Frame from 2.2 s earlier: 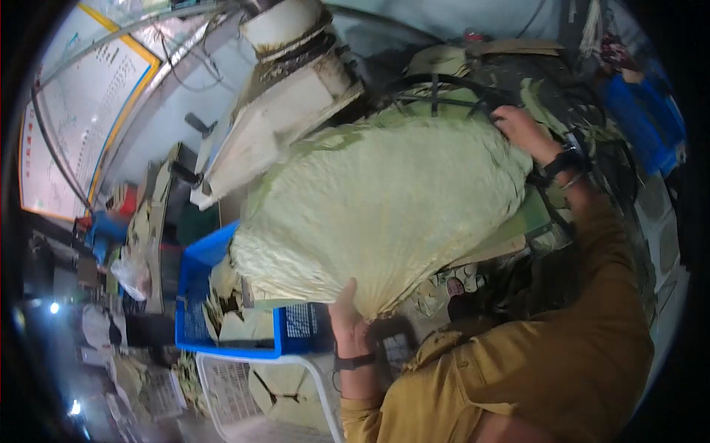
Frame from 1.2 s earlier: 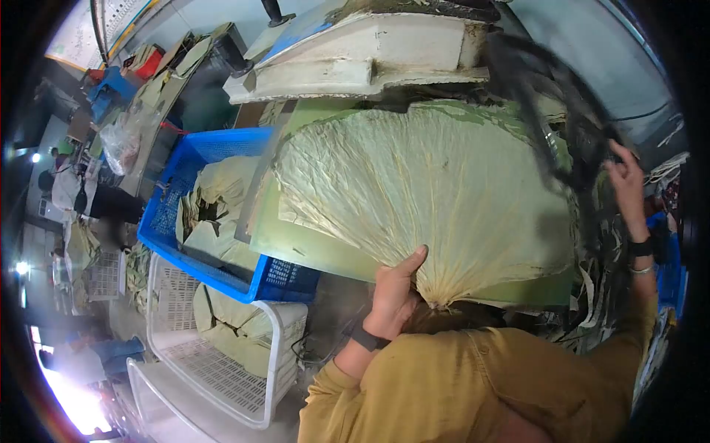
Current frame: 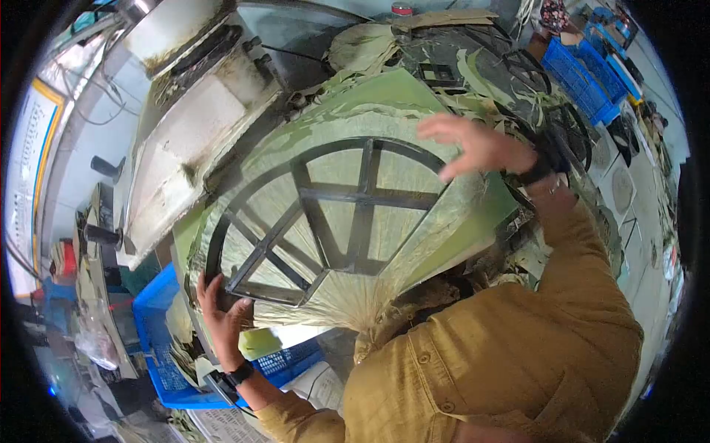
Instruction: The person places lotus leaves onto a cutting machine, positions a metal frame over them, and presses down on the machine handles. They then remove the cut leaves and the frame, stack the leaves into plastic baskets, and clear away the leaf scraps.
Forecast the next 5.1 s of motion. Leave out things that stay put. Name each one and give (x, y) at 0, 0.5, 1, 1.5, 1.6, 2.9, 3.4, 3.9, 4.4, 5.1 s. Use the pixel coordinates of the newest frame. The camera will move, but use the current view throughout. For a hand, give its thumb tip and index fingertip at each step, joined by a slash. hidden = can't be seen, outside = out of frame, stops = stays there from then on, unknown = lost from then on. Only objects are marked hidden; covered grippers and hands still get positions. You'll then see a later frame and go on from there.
large pale green lotus leaf stack: (338, 221) (338, 221) (338, 221) (338, 221) (338, 221) (338, 221) (338, 221) (338, 221) (338, 221) (303, 241)
wide fan-shaped metal cutting frame: (322, 205) (319, 200) (301, 210) (307, 208) (305, 207) (303, 227) stops
blue and white press swing arm: (189, 150) (189, 150) (191, 149) (187, 162) (180, 176) (303, 178) (306, 187) (218, 244) (144, 224) (233, 105)
left hand: (251, 301)/(220, 277) (260, 298)/(227, 287) (93, 235)/(82, 236) (92, 257)/(91, 255) (103, 288)/(102, 289) (267, 337)/(278, 324) (278, 330)/(287, 317) (144, 348)/(154, 340) (216, 342)/(209, 342) (198, 307)/(192, 302)
right hand: (438, 173)/(416, 137) (442, 188)/(443, 168) (434, 211)/(429, 169) (438, 206)/(434, 168) (435, 200)/(433, 165) (471, 169)/(461, 178) (461, 181)/(451, 192) (297, 371)/(262, 368) (128, 332)/(106, 319) (308, 299)/(298, 262)

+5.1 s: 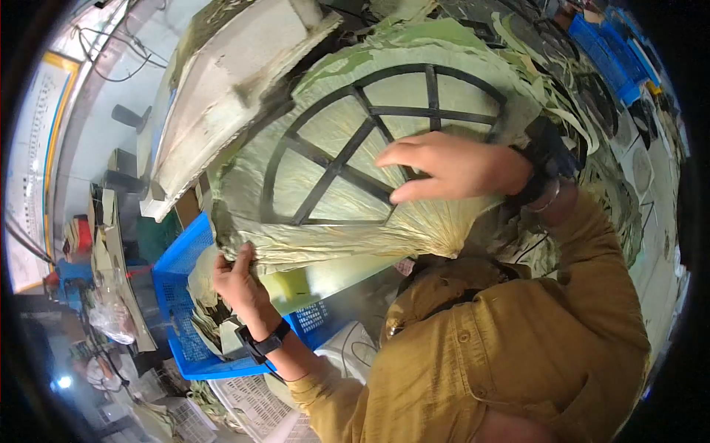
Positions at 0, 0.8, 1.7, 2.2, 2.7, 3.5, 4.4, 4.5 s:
large pale green lotus leaf stack: (361, 172) (388, 143) (387, 133) (387, 133) (387, 133) (403, 184) (408, 192) (410, 190)
wide fan-shaped metal cutting frame: (379, 133) (379, 133) (408, 126) (419, 124) (402, 123) (407, 169) (446, 55) (446, 55)
left hand: (242, 245)/(235, 240) (260, 234)/(247, 233) unknown
right hand: (401, 207)/(383, 170) (356, 253)/(333, 226) unknown

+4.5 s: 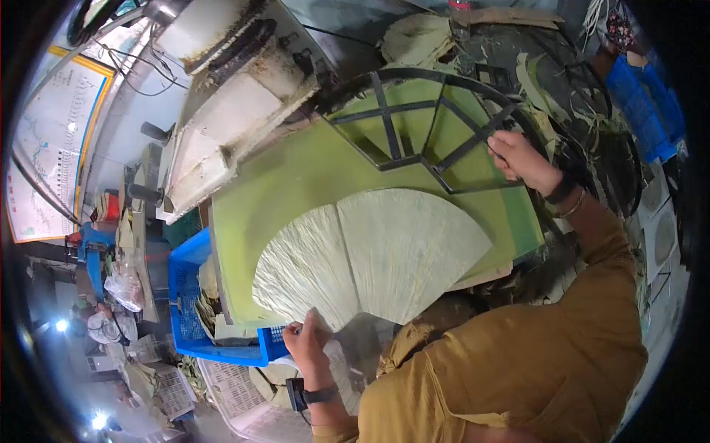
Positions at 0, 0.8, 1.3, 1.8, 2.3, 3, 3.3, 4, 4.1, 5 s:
large pale green lotus leaf stack: (366, 255) (406, 246) (413, 260) (344, 407) outside outside outside outside stops
wide fan-shaped metal cutting frame: (430, 120) (414, 140) stops
left hand: (305, 312)/(301, 323) (416, 310)/(386, 305) (364, 352)/(357, 340) outside outside outside outside unknown
right hand: (490, 141)/(495, 155) (423, 230)/(405, 190) (415, 291)/(396, 251) outside outside outside outside outside outside outside

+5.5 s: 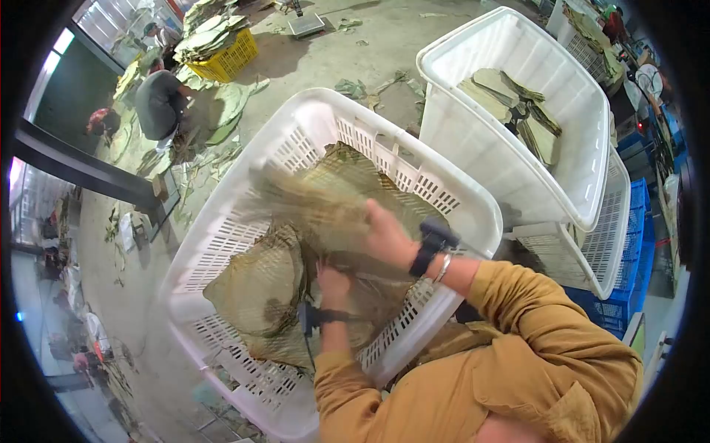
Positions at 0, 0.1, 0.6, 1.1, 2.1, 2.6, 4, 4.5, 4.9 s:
brownish green lotus leaf stack: (327, 221) (334, 201) (653, 256) hidden hidden (617, 407) hidden hidden hidden
left hand: (350, 266)/(329, 253) (347, 253)/(328, 244) (612, 271)/(605, 259) unknown
right hand: (356, 230)/(358, 211) (380, 208)/(379, 185) (623, 312)/(635, 298) unknown

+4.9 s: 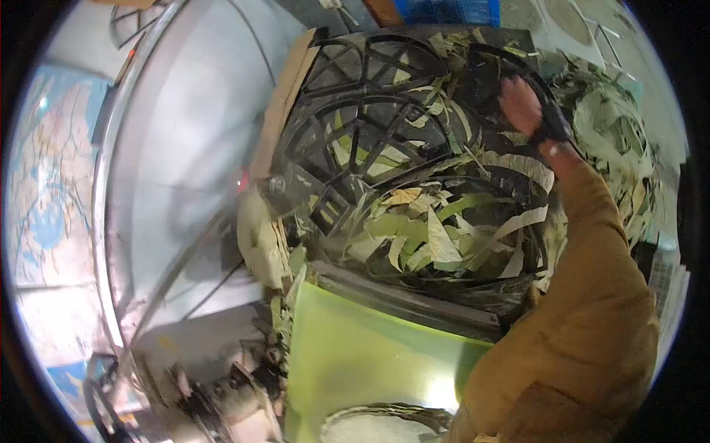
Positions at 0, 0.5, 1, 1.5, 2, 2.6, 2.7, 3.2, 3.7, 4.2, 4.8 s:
narrow fan-shaped metal cutting frame: (499, 191) (423, 375) outside outside outside outside outside outside (361, 441) (363, 434) outside
small rectangular metal cutting frame: (331, 210) hidden hidden hidden hidden hidden hidden hidden (322, 226) (313, 378) outside

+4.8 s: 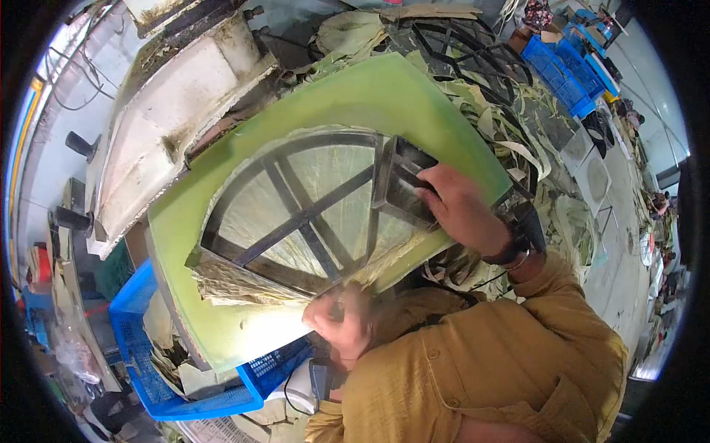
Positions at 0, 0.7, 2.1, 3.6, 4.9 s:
blue and white press swing arm: (166, 127) (166, 127) (166, 127) (251, 170) (275, 178)
narrow fan-shaped metal cutting frame: (302, 219) (301, 217) (260, 254) hidden hidden
left hand: (353, 298)/(352, 284) (353, 295)/(349, 289) (336, 334)/(329, 312) (145, 387)/(164, 351) (165, 358)/(197, 347)
right hand: (421, 192)/(424, 178) (419, 193)/(418, 179) (50, 241)/(55, 209) (478, 347)/(421, 329) (425, 284)/(397, 258)

